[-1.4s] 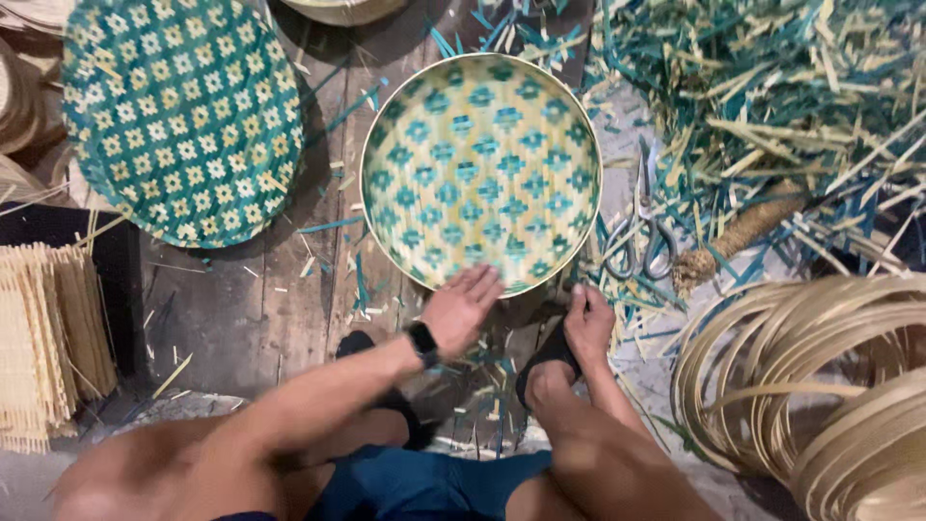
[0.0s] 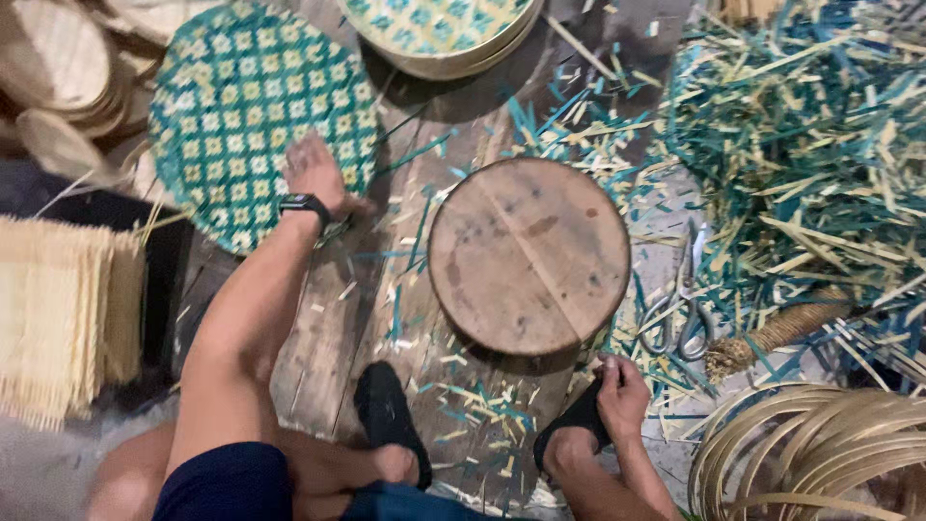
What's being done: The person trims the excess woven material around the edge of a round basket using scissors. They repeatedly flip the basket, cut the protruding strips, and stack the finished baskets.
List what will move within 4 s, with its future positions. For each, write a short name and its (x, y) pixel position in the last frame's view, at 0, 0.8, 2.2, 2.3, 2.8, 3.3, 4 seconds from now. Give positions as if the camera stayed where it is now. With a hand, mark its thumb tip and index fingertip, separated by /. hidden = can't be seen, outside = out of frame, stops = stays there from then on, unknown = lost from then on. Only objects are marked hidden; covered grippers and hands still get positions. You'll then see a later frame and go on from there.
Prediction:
round teal patterned woven mat: (265, 124) (257, 146) (497, 181) (554, 252) (541, 240) stops
bunch of bamboo hoops: (861, 470) (861, 470) (861, 470) (861, 470) (861, 470) (861, 470) outside
left hand: (370, 200)/(317, 137) (334, 228)/(319, 203) (455, 311)/(470, 304) (495, 367)/(506, 354) (443, 228)/(437, 221) (423, 214)/(390, 190) (417, 201)/(405, 178)
right hand: (610, 362)/(603, 359) (611, 358)/(602, 357) (672, 325)/(639, 308) (668, 310)/(648, 292) (626, 294)/(636, 288) outside outside

